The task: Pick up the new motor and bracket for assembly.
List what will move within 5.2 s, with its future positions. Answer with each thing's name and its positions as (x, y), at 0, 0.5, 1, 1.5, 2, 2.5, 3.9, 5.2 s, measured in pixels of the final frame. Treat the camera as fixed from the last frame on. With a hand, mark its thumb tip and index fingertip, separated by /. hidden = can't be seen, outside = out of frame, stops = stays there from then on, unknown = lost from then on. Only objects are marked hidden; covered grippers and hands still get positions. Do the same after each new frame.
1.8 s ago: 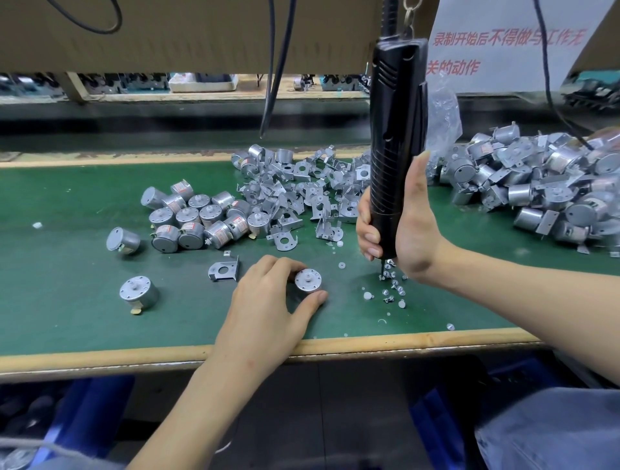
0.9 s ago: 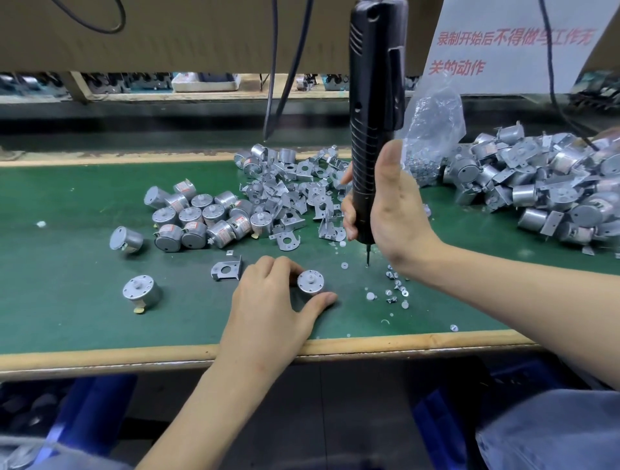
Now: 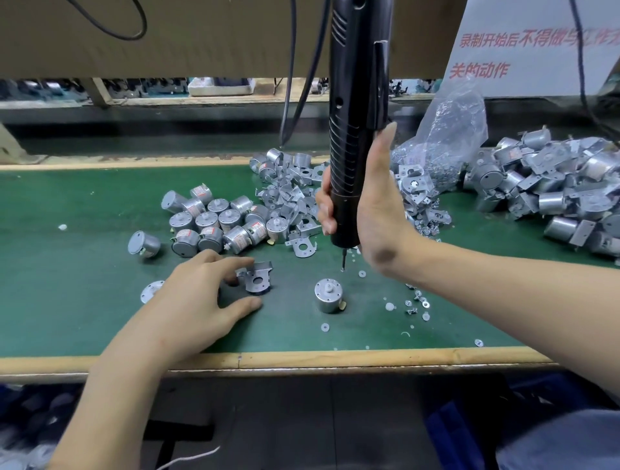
black electric screwdriver: (356, 109) (363, 95) (357, 106) (347, 125) (345, 131) (343, 137) (381, 96) (411, 134)
metal mounting bracket: (256, 278) (298, 274) (324, 283) stops
left hand: (262, 299)/(259, 260) (304, 289)/(295, 261) (330, 304)/(323, 269) (333, 304)/(319, 275) (333, 303)/(320, 276) (332, 302)/(321, 279) (343, 307)/(327, 278) (345, 312)/(330, 276)
right hand: (386, 121)/(324, 191) (388, 103)/(326, 176) (388, 116)/(319, 200) (375, 138)/(313, 218) (373, 145)/(312, 222) (371, 151)/(312, 227) (407, 117)/(340, 189) (444, 133)/(383, 196)

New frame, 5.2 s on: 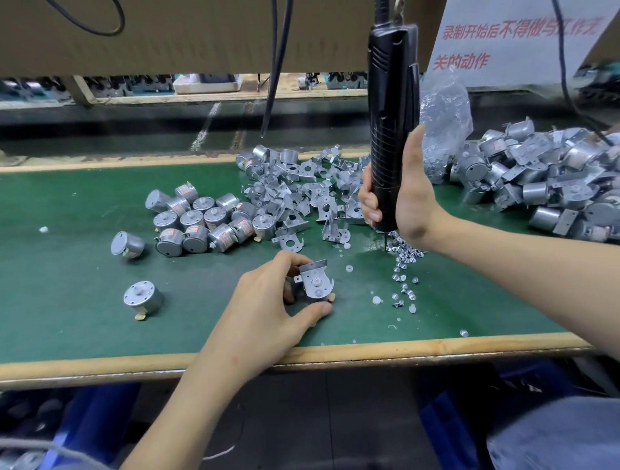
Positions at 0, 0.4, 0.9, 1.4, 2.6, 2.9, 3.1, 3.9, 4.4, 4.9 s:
black electric screwdriver: (391, 126) (367, 126) (369, 125) (370, 130) (321, 115) (321, 118) (319, 120) (319, 123) (314, 125) (335, 101)
right hand: (423, 124)/(367, 190) (399, 131)/(345, 199) (401, 131)/(348, 198) (398, 134)/(348, 202) (347, 124)/(295, 204) (346, 129)/(293, 205) (344, 131)/(295, 208) (343, 134)/(295, 211) (335, 132)/(292, 215) (361, 116)/(299, 186)

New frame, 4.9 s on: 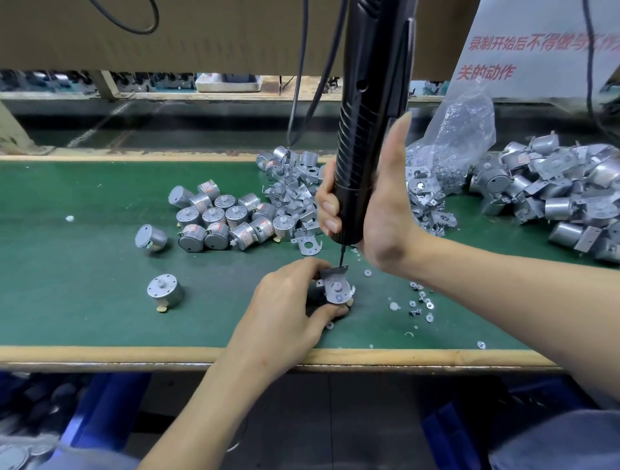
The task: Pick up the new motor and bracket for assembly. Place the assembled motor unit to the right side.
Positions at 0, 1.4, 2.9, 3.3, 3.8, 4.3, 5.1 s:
black electric screwdriver: (367, 109) (363, 119) (345, 131) (379, 74) (419, 56) (419, 56) (374, 90)
silver cylindrical motor: (335, 293) (336, 293) (335, 293) (336, 291) (410, 210) outside hidden
metal mounting bracket: (336, 285) (337, 284) (336, 285) (335, 282) (410, 193) hidden hidden
silver cylindrical motor: (166, 290) (166, 290) (166, 290) (166, 290) (166, 290) (166, 290) (261, 286)
left hand: (346, 305)/(336, 271) (349, 304)/(335, 267) (349, 304)/(335, 273) (348, 305)/(335, 273) (383, 275)/(357, 218) (382, 296)/(372, 252) (208, 297)/(172, 273)
right hand: (395, 124)/(328, 189) (386, 111)/(326, 175) (355, 125)/(323, 203) (336, 192)/(338, 209) (411, 201)/(403, 216) outside (330, 132)/(349, 126)

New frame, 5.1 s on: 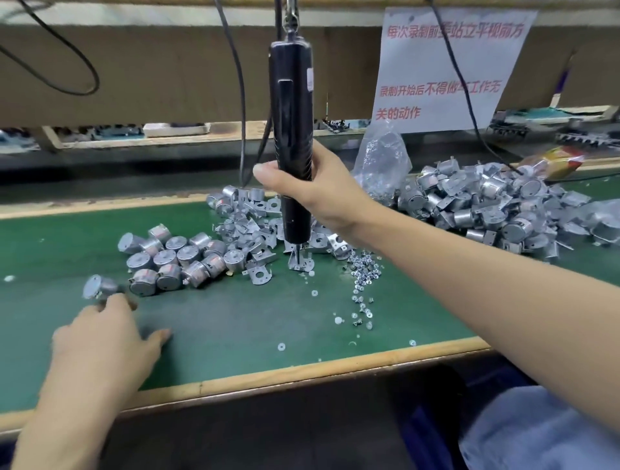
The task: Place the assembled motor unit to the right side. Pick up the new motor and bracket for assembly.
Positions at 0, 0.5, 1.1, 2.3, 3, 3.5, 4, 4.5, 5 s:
black electric screwdriver: (294, 141) (324, 141) (336, 158) (336, 166) (337, 169) (340, 169) (323, 164) (290, 161) (284, 162)
silver cylindrical motor: (213, 319) (270, 308) (281, 305) stops
left hand: (164, 338)/(125, 320) (281, 326)/(277, 300) (292, 318)/(283, 309) (295, 314)/(281, 303) (295, 315)/(281, 302) (296, 316)/(280, 303) (284, 306)/(267, 273) (285, 319)/(276, 289) (252, 280)/(252, 275)
right hand: (259, 178)/(277, 170) (317, 101)/(297, 141) (331, 121)/(328, 169) (331, 126)/(329, 176) (333, 131)/(328, 178) (337, 129)/(330, 180) (320, 125)/(310, 178) (286, 123)/(274, 179) (277, 124)/(270, 182)

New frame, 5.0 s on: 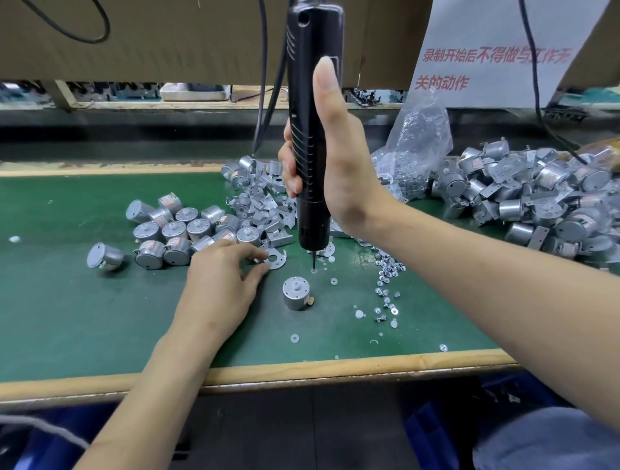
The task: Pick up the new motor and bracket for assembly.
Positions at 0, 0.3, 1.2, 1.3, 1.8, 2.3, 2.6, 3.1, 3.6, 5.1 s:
black electric screwdriver: (314, 126) (312, 110) (320, 91) (318, 95) (310, 121) (303, 132) (301, 137) (295, 152) (307, 144) (381, 168)
metal mounting bracket: (274, 258) (276, 261) (296, 281) (294, 282) (294, 284) (295, 285) (295, 286) (294, 287) (295, 285) (299, 286)
left hand: (266, 262)/(266, 256) (260, 261)/(266, 255) (286, 286)/(282, 279) (290, 292)/(277, 271) (303, 305)/(296, 273) (302, 303)/(292, 274) (304, 302)/(291, 275) (310, 303)/(288, 276) (309, 303)/(287, 277) (305, 293)/(302, 280)
right hand: (311, 74)/(296, 149) (309, 58)/(294, 140) (332, 39)/(290, 118) (337, 40)/(291, 119) (335, 66)/(275, 146) (325, 77)/(267, 154) (320, 84)/(268, 162) (322, 106)/(247, 178) (326, 93)/(276, 175) (408, 117)/(352, 187)

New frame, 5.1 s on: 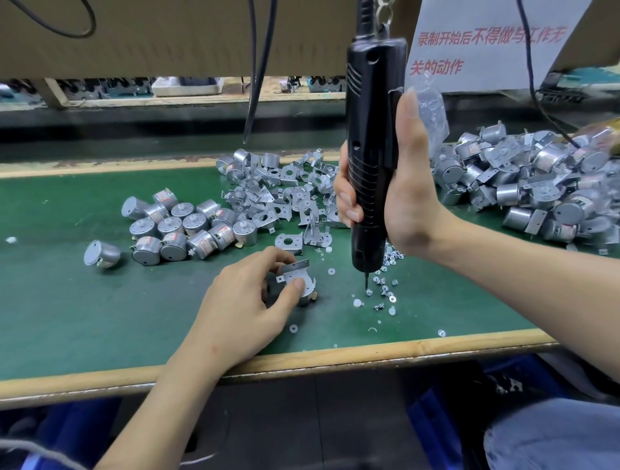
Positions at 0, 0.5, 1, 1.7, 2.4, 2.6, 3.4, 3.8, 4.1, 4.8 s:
black electric screwdriver: (373, 153) (368, 147) (368, 151) (359, 133) (299, 115) (299, 115) (302, 114) (292, 122) (289, 128) (307, 64)
left hand: (302, 283)/(299, 271) (303, 282)/(298, 271) (309, 284)/(300, 268) (314, 305)/(299, 268) (314, 303)/(293, 267) stops
right hand: (398, 100)/(344, 175) (399, 98)/(336, 168) (398, 100)/(336, 172) (379, 71)/(326, 158) (311, 56)/(267, 142) (308, 56)/(267, 144) (314, 58)/(275, 144) (296, 40)/(259, 163) (301, 73)/(257, 165) (310, 124)/(309, 166)

